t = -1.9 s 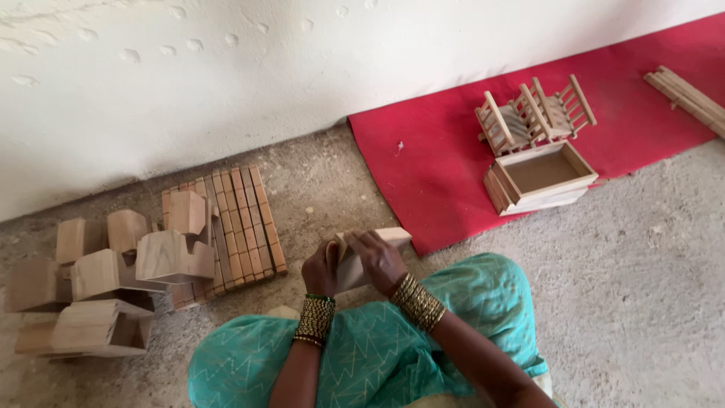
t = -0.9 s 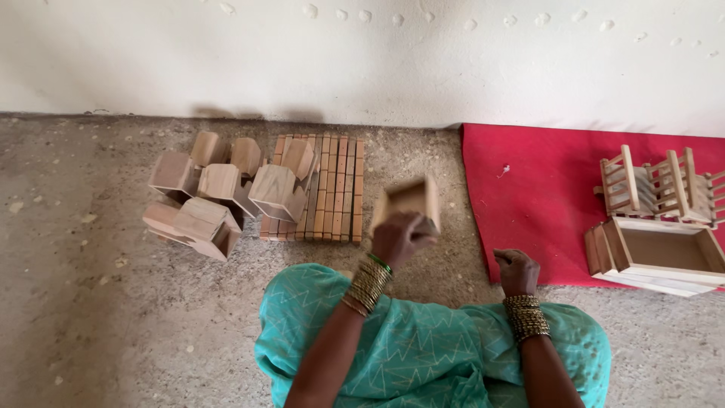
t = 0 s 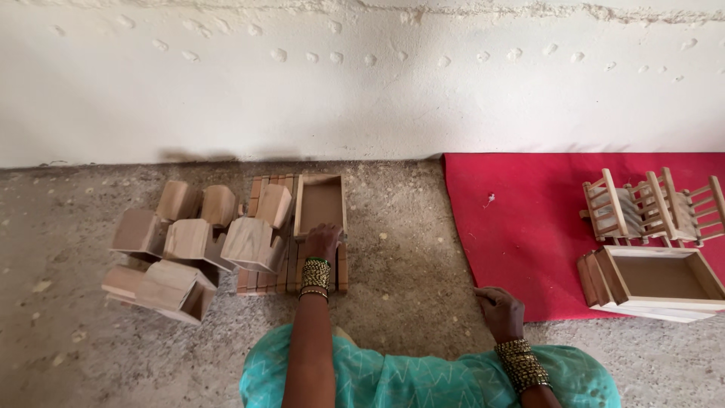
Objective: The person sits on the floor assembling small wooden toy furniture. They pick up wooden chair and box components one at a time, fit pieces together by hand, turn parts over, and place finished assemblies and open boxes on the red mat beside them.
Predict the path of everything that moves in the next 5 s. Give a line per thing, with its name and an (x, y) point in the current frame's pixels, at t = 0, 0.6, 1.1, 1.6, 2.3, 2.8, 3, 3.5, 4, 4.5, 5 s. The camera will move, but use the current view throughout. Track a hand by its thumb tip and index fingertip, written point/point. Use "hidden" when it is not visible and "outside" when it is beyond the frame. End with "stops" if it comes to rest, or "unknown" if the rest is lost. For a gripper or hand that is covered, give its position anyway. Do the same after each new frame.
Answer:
shallow wooden tray: (662, 278) (662, 278) (660, 277) (653, 272) (439, 288) (424, 272) (422, 273) (424, 277) (427, 275) stops
left hand: (342, 238)/(340, 228) (331, 229)/(331, 217) (337, 249)/(335, 219) (365, 264)/(366, 237) (427, 296)/(411, 266) (417, 280)/(398, 260) (413, 278)/(397, 260) (418, 283)/(401, 260) (419, 282)/(402, 259) (418, 283)/(403, 260) (420, 285)/(407, 262)
right hand: (479, 295)/(478, 288) (497, 286)/(497, 281) (611, 271)/(619, 265) (608, 269)/(613, 259) (447, 270)/(439, 260) (421, 275)/(419, 257) (421, 286)/(420, 257) (427, 269)/(424, 262) (433, 268)/(432, 254) (435, 262)/(433, 259) (444, 264)/(441, 259)

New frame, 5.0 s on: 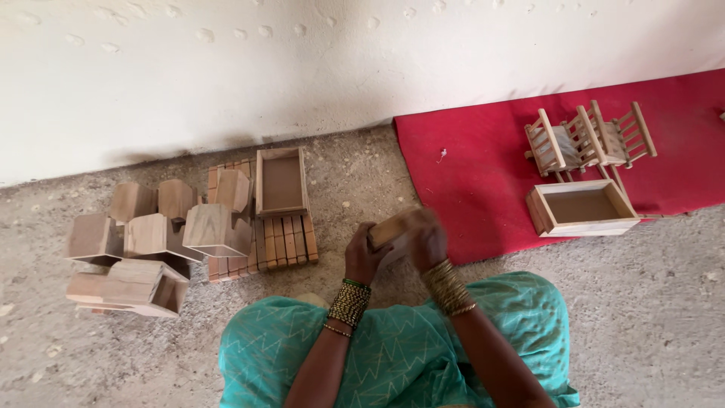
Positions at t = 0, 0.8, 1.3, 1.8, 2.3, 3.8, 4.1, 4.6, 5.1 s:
shallow wooden tray: (395, 231) (394, 232) (407, 234) (406, 232) (400, 232) (379, 242) (375, 256) (400, 238) (405, 238)
left hand: (390, 246)/(375, 227) (400, 237)/(393, 214) (392, 250)/(377, 231) (388, 249)/(373, 233) (387, 249)/(369, 239) (364, 245)/(363, 230) (384, 257)/(388, 238) (395, 252)/(380, 235) (398, 254)/(384, 238)
right hand: (409, 222)/(406, 218) (421, 219)/(418, 213) (408, 234)/(404, 222) (403, 245)/(397, 223) (430, 239)/(427, 215) (406, 244)/(404, 233) (433, 232)/(433, 227) (431, 228)/(432, 221) (432, 224)/(430, 219)

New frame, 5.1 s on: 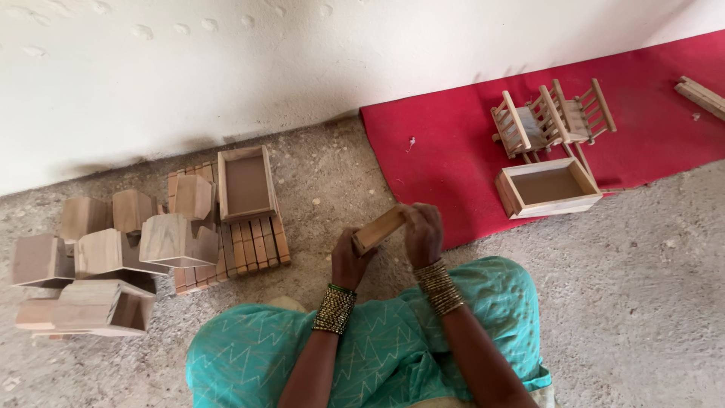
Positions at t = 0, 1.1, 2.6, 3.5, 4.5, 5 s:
shallow wooden tray: (379, 230) (378, 232) (382, 233) (360, 246) (366, 237) (365, 233)
left hand: (375, 246)/(360, 231) (374, 246)/(359, 225) (370, 250)/(357, 236) (331, 230)/(324, 253) (309, 237)/(325, 250) (308, 237)/(326, 235)
right hand: (405, 214)/(403, 210) (410, 214)/(406, 209) (403, 217)/(402, 214) (391, 221)/(392, 217) (381, 232)/(381, 226) (391, 223)/(389, 216)

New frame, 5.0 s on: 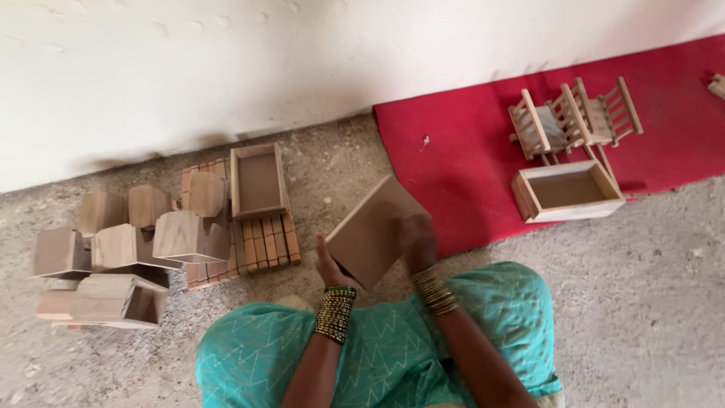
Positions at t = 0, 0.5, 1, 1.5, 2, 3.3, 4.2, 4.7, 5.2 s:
shallow wooden tray: (375, 232) (392, 236) (397, 237) (383, 228) (386, 232) (379, 225) (368, 230) (365, 227) (362, 207)
left hand: (318, 236)/(336, 234) (336, 230)/(349, 239) (347, 232)/(355, 236) (326, 232)/(336, 236) (311, 235)/(318, 215) (375, 235)/(354, 210) (355, 235)/(341, 212) (352, 232)/(338, 211) (359, 236)/(332, 202)
right hand: (402, 223)/(400, 216) (405, 217)/(404, 210) (399, 220)/(399, 212) (387, 229)/(383, 220) (450, 202)/(448, 198) (363, 250)/(361, 249) (365, 272)/(347, 252) (364, 264)/(348, 247) (364, 243)/(368, 244)

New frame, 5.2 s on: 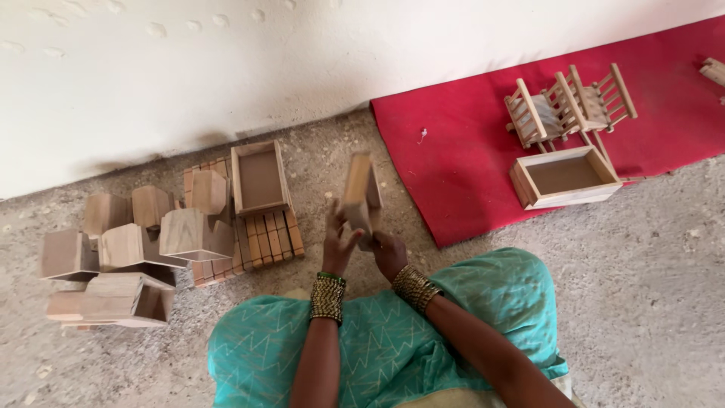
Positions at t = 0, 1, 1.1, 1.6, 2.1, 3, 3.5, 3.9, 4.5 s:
shallow wooden tray: (364, 201) (358, 186) (357, 186) (364, 183) (364, 204) (368, 207) (373, 211) (381, 211) (368, 211)
left hand: (362, 230)/(334, 197) (310, 230)/(331, 215) (312, 232)/(333, 214) (312, 232)/(334, 212) (310, 223)/(318, 209) (303, 226)/(320, 212) (315, 224)/(322, 208) (326, 221)/(328, 206) (317, 218)/(314, 203)
right hand: (367, 237)/(370, 238) (349, 247)/(341, 229) (355, 245)/(347, 229) (362, 246)/(351, 227) (339, 261)/(338, 252) (350, 229)/(350, 223) (343, 253)/(339, 251) (344, 253)/(346, 249) (378, 235)/(375, 229)

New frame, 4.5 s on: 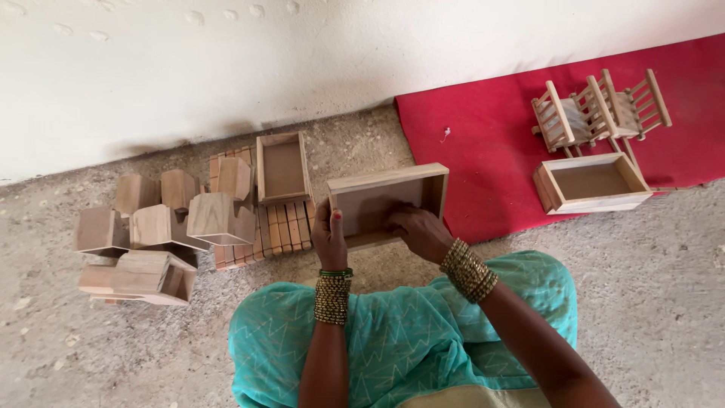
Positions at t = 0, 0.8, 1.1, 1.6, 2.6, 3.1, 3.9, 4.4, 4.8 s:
shallow wooden tray: (387, 206) (388, 213) (335, 190) (277, 169) (279, 165) stops
shallow wooden tray: (592, 182) (592, 182) (592, 182) (592, 182) (592, 182) (592, 182) (582, 161) (365, 190) (381, 200)
left hand: (336, 211)/(334, 196) (342, 206)/(339, 205) (300, 199)/(315, 214) (269, 196)/(273, 216) (271, 188)/(276, 212) (268, 189)/(281, 214) (303, 213)/(287, 216) (342, 230)/(335, 223) (340, 211)/(341, 216)
right hand: (395, 231)/(392, 224) (400, 246)/(389, 240) (417, 222)/(414, 218) (435, 228)/(432, 221) (431, 234)/(428, 228) (484, 194)/(485, 189) (541, 172)/(537, 177) (356, 250)/(356, 234) (364, 266)/(365, 241)

